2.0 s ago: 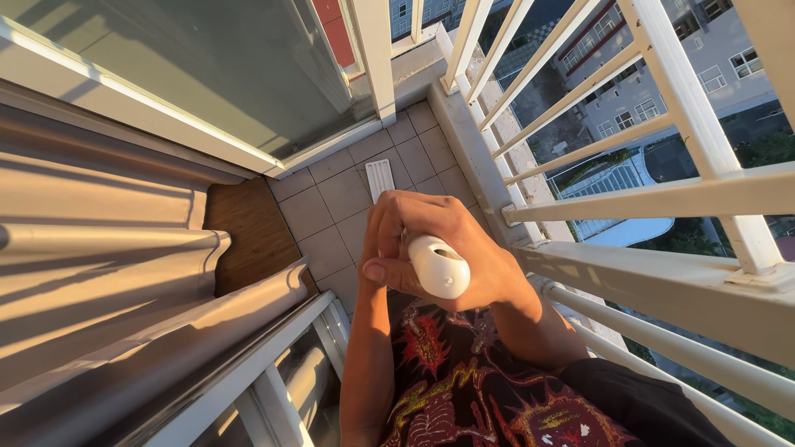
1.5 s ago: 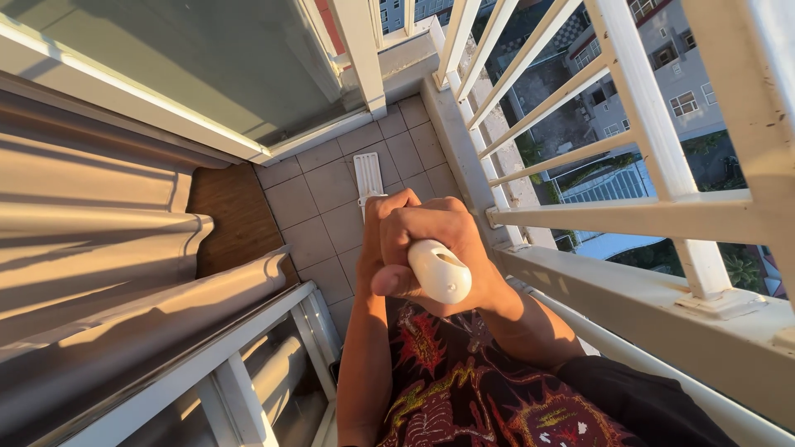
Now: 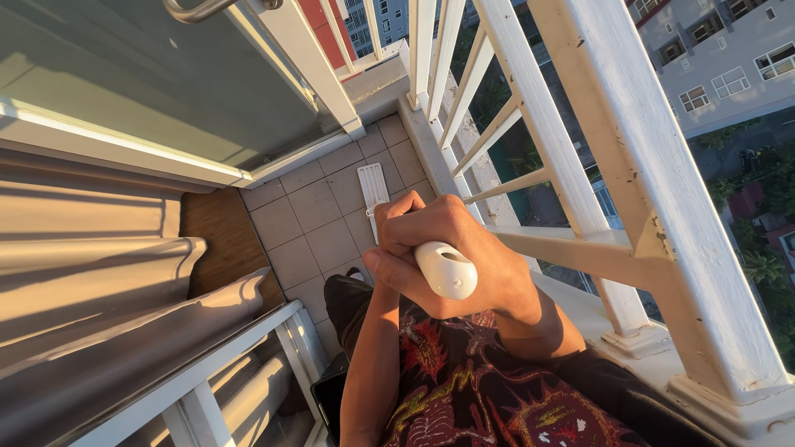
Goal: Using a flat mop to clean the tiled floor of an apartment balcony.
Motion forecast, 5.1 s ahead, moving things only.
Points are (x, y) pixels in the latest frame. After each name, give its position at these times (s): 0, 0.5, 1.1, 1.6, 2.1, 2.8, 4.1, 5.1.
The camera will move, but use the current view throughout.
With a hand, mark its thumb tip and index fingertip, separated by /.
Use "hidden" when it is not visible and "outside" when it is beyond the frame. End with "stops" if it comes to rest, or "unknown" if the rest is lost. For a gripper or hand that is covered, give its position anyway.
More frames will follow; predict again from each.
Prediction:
white flat mop with metal pole: (436, 257) (434, 267) (402, 273) (356, 276) (317, 282) (264, 294) (177, 277) (192, 262)
left hand: (437, 221)/(422, 225) (437, 230)/(429, 211) (331, 266)/(381, 269) (404, 222)/(393, 222) (381, 220)/(361, 241) (337, 241)/(329, 223) (119, 283)/(185, 225) (179, 266)/(169, 252)
right hand: (375, 265)/(416, 267) (372, 273)/(412, 285) (345, 288)/(381, 288) (286, 305)/(338, 294) (237, 333)/(291, 308) (176, 350)/(230, 321) (130, 291)/(161, 283) (218, 272)/(220, 250)

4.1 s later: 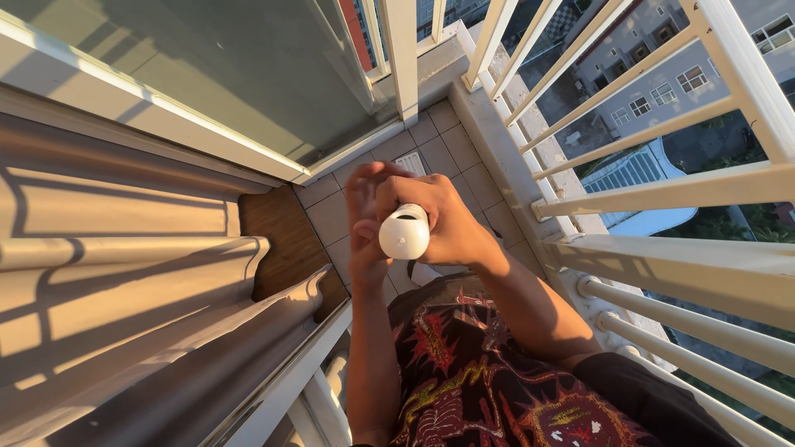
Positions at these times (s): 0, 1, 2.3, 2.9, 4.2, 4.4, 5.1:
white flat mop with metal pole: (409, 219) (425, 201) (492, 166) (496, 166) (466, 152) (443, 154) (349, 176)
left hand: (363, 224)/(395, 170) (479, 181)/(464, 169) (511, 118)/(506, 154) (507, 126)/(504, 151) (470, 111)/(466, 163) (435, 112)/(429, 162) (302, 141)/(298, 194)
right hand: (366, 235)/(396, 224) (412, 223)/(408, 202) (456, 201)/(455, 191) (460, 190)/(463, 184) (436, 179)/(441, 169) (416, 174)/(427, 169) (349, 186)/(370, 179)

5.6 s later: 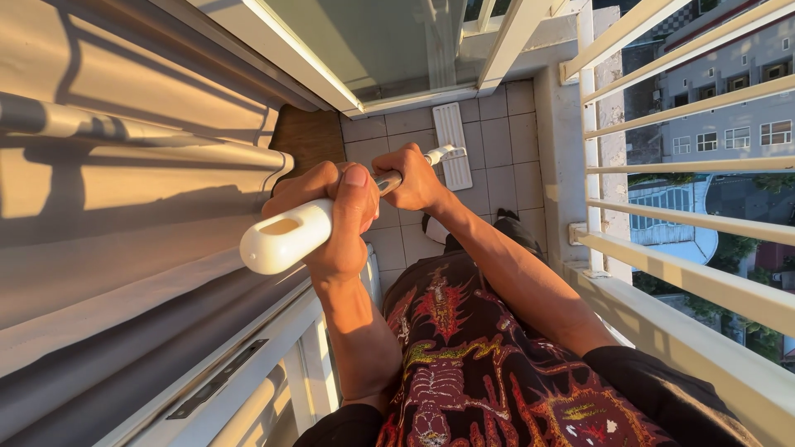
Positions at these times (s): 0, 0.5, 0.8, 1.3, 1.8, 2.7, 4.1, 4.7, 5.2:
white flat mop with metal pole: (385, 184) (382, 184) (374, 202) (435, 202) (532, 194) (537, 177) (569, 164) (516, 164) (465, 172)
left hand: (355, 166)/(335, 221) (362, 165)/(354, 213) (419, 157)/(389, 204) (502, 153)/(470, 200) (620, 153)/(583, 192) (661, 136)/(617, 170) (613, 149)/(575, 185) (536, 148)/(511, 197) (458, 160)/(441, 205)
right hand: (377, 184)/(400, 176) (361, 191)/(361, 190) (380, 191)/(396, 179) (427, 191)/(437, 178) (485, 193)/(487, 184) (502, 185)/(494, 161) (519, 167)/(525, 168) (470, 174)/(483, 177) (434, 177)/(446, 178)

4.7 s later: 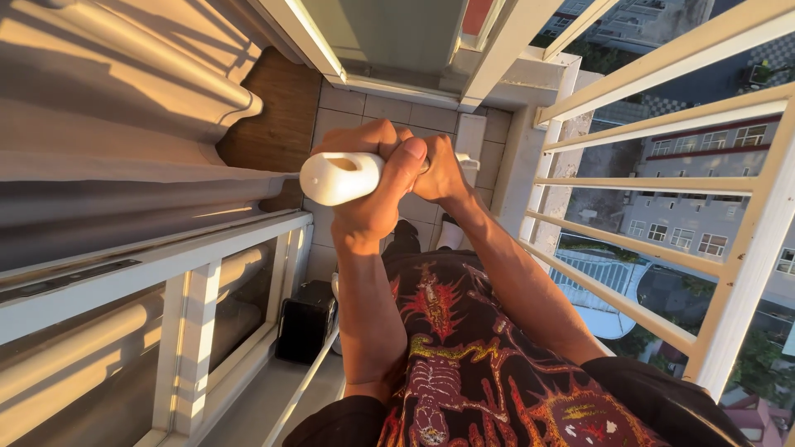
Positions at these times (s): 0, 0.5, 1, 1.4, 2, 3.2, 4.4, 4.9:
white flat mop with metal pole: (424, 164) (374, 154) (314, 142) (277, 135) (215, 150) (189, 159) (288, 233) (289, 241)
left hand: (412, 139)/(381, 180) (339, 125)/(314, 165) (249, 104)/(228, 149) (201, 101)/(180, 140) (107, 121)/(86, 170) (29, 134)/(66, 168) (209, 285)/(243, 298) (224, 288)/(251, 307)
right hand: (395, 165)/(408, 173) (360, 155)/(372, 161) (313, 150)/(323, 150) (286, 147)/(311, 148) (252, 156)/(265, 155) (241, 184)/(244, 171) (313, 225)/(316, 215) (311, 230)/(316, 222)

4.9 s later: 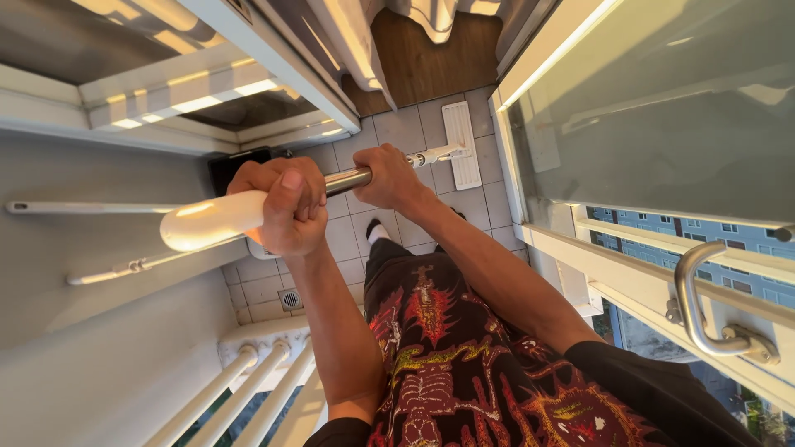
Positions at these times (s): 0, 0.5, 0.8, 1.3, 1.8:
white flat mop with metal pole: (348, 180) (318, 172) (290, 171) (234, 190) (205, 199)
left hand: (287, 175)/(279, 202) (239, 149)/(237, 182) (200, 147)/(202, 184) (120, 173)/(125, 211) (90, 181)/(95, 223)
right hand: (360, 177)/(371, 179) (338, 170)/(352, 171) (316, 171)/(329, 171) (256, 182)/(278, 186) (228, 197)/(250, 194)

